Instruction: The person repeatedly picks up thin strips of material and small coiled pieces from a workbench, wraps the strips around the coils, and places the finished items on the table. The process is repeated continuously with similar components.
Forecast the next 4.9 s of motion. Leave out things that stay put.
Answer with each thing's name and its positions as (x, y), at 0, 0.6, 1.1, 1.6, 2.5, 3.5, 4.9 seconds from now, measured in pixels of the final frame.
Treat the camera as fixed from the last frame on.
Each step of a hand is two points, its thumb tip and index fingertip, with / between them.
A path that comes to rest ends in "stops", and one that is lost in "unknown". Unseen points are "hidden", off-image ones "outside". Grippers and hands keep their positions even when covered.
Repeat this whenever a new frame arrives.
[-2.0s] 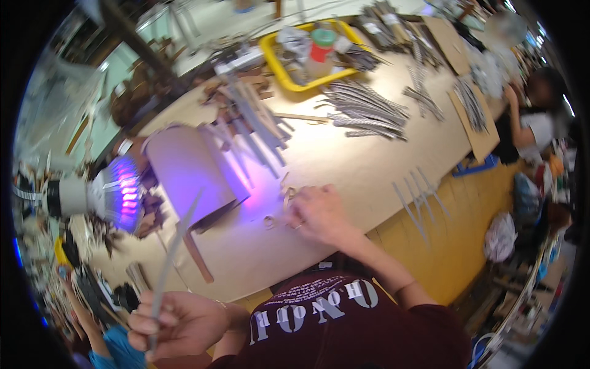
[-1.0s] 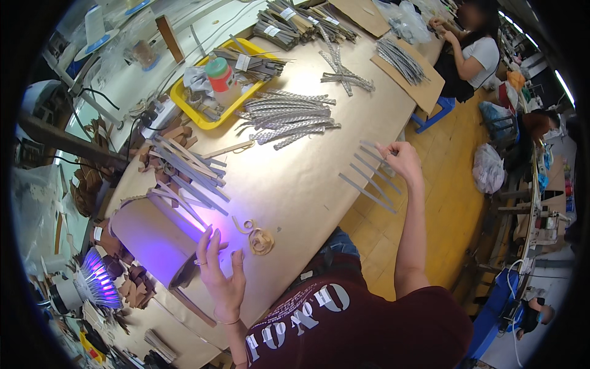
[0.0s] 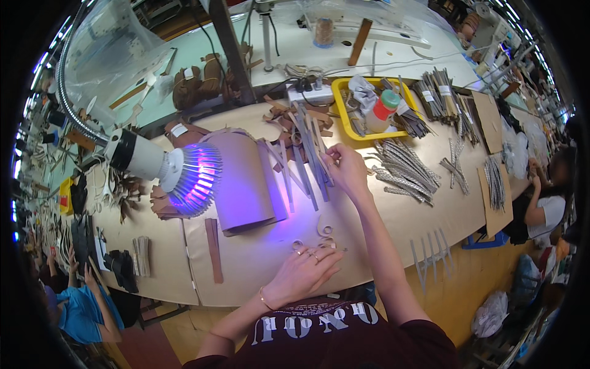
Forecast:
gray strip: hidden hidden hidden (325, 136) (325, 208) (275, 218) (296, 216)
bunch of tan paper coils: (326, 245) (327, 244) (327, 245) (322, 247) (314, 249) stops
left hand: (333, 270)/(339, 254) (334, 259)/(340, 243) (328, 255)/(330, 238) (321, 242)/(322, 224) (309, 209)/(310, 197) (307, 220)/(305, 196) (326, 240)/(329, 208)
right hand: (323, 159)/(332, 157) (324, 155)/(327, 158) (331, 152)/(343, 138) (329, 163)/(328, 166) (345, 205)/(349, 198) (357, 229)/(357, 226) (335, 238)/(334, 238)

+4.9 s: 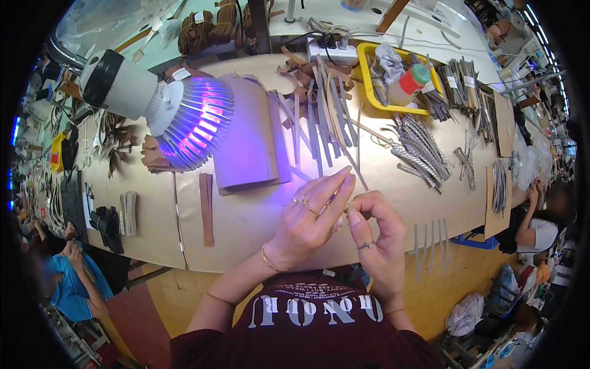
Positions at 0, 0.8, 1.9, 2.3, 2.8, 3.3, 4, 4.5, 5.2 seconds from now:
gray strip: (309, 181) (311, 178) (341, 204) (342, 202) (345, 203) (357, 216) (345, 206) stops
left hand: (336, 212)/(349, 176) (334, 208)/(350, 172) (331, 211)/(339, 195) (332, 211)/(339, 195) (337, 215)/(343, 198) (331, 213)/(338, 201) stops

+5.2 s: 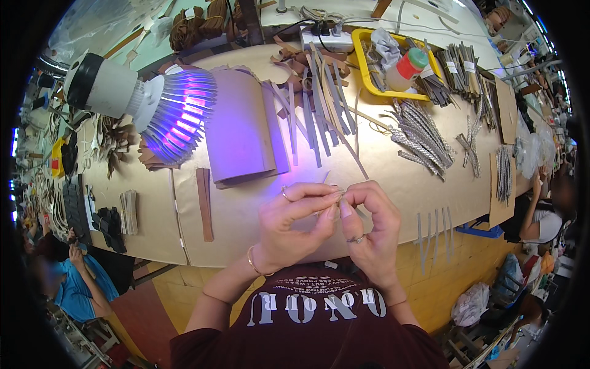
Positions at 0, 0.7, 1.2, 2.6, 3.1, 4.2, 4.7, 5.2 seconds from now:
gray strip: (342, 196) (345, 207) (339, 211) (472, 235) (462, 227) stops
gray strip: hidden hidden hidden hidden hidden (340, 57) (328, 128) (291, 131)
left hand: (332, 207)/(336, 192) (322, 201)/(328, 192) (327, 194)/(338, 193) (297, 205)/(300, 192) (299, 224)/(305, 202) (309, 193)/(312, 178) (318, 157)/(315, 138) (315, 184)/(331, 172)
right hand: (341, 206)/(344, 205) (332, 216)/(338, 208) (334, 229)/(338, 207) (465, 224)/(467, 221) (454, 212)/(470, 217) (333, 90)/(330, 91) (337, 146)/(345, 133) (341, 197)/(334, 190)

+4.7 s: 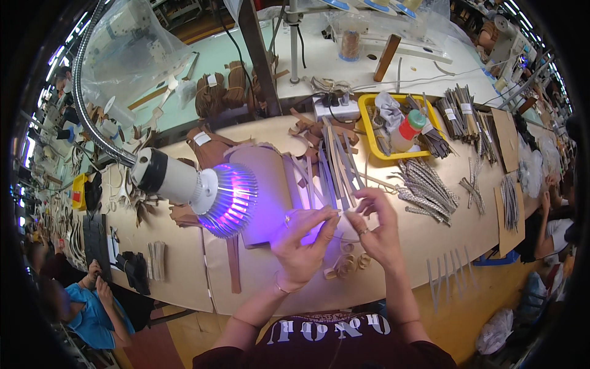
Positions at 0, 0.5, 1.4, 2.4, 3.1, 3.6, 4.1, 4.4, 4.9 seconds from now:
gray strip: (340, 212) (314, 216) (349, 245) (489, 261) (476, 252) (474, 259) stops
bunch of tan paper coils: (346, 265) (346, 265) (346, 265) (346, 265) (343, 265) (320, 264) (320, 275) stops
tan backing paper strip: hidden hidden hidden (392, 249) (349, 244) stops
thin gray-tan strip: (367, 173) (367, 173) (367, 173) (367, 173) (367, 173) (367, 173) (367, 173) (369, 176) (359, 150)
left hand: (334, 225)/(331, 211) (332, 247)/(344, 238) (336, 239)/(343, 234) (306, 242)/(310, 244) (337, 280)/(336, 274) (324, 287)/(308, 283) (326, 284)/(309, 281) (331, 274)/(323, 276) (332, 270)/(323, 272)
right hand: (349, 213)/(356, 201) (353, 257)/(348, 252) (348, 260)/(352, 252) (484, 252)/(484, 249) (472, 237)/(492, 235) (361, 254)/(365, 254) (363, 212)/(375, 208) (369, 201)/(372, 204) (342, 176)/(353, 167)

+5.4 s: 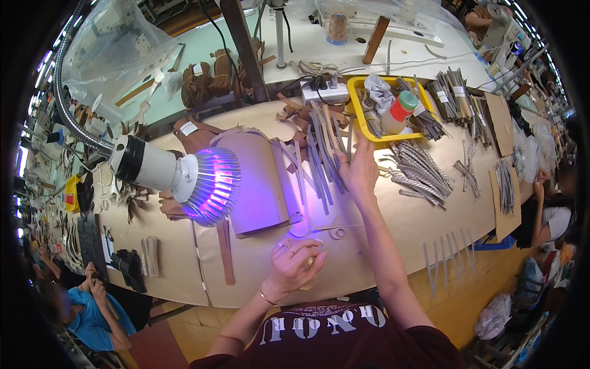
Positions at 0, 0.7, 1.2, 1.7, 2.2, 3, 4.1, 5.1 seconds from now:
gray strip: hidden (331, 156) (332, 170) (342, 234) (351, 232) (344, 233) (345, 239) (348, 244)
left hand: (321, 252)/(316, 253) (323, 248)/(319, 247) (331, 177)/(324, 155) (329, 224)/(342, 207) (332, 228)/(348, 218) (337, 239)/(342, 229) (335, 245)/(341, 238) (327, 237)/(340, 237)
right hand: (342, 146)/(347, 145) (337, 154)/(340, 158) (341, 198)/(343, 195) (353, 240)/(347, 236) (356, 237)/(351, 238) (350, 238)/(352, 235) (343, 248)/(349, 242) (346, 260)/(349, 249)

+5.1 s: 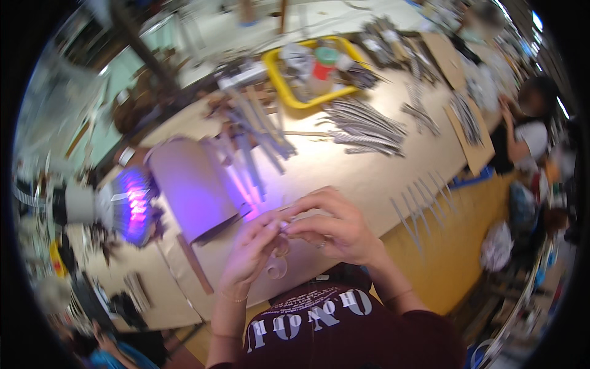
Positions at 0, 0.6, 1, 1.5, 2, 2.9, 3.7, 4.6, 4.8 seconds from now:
gray strip: (288, 224) (464, 182) (449, 173) (450, 180) stops
gray strip: hidden hidden hidden hidden hidden (283, 104) (233, 184) (241, 185) (238, 185)
left hand: (275, 222)/(290, 217) (257, 222)/(267, 217) (284, 237)/(290, 239) (301, 245)/(304, 246) (259, 252)/(251, 252) (268, 230)/(259, 216) (267, 223)/(264, 209) (277, 224)/(272, 206) (273, 229)/(272, 208)
right hand: (296, 241)/(293, 229) (459, 174)/(459, 166) (441, 164)/(444, 156) (437, 171)/(450, 166) (380, 136)/(382, 133) (285, 83)/(281, 82) (282, 221)/(280, 215) (286, 216)/(286, 216) (287, 217)/(287, 217)

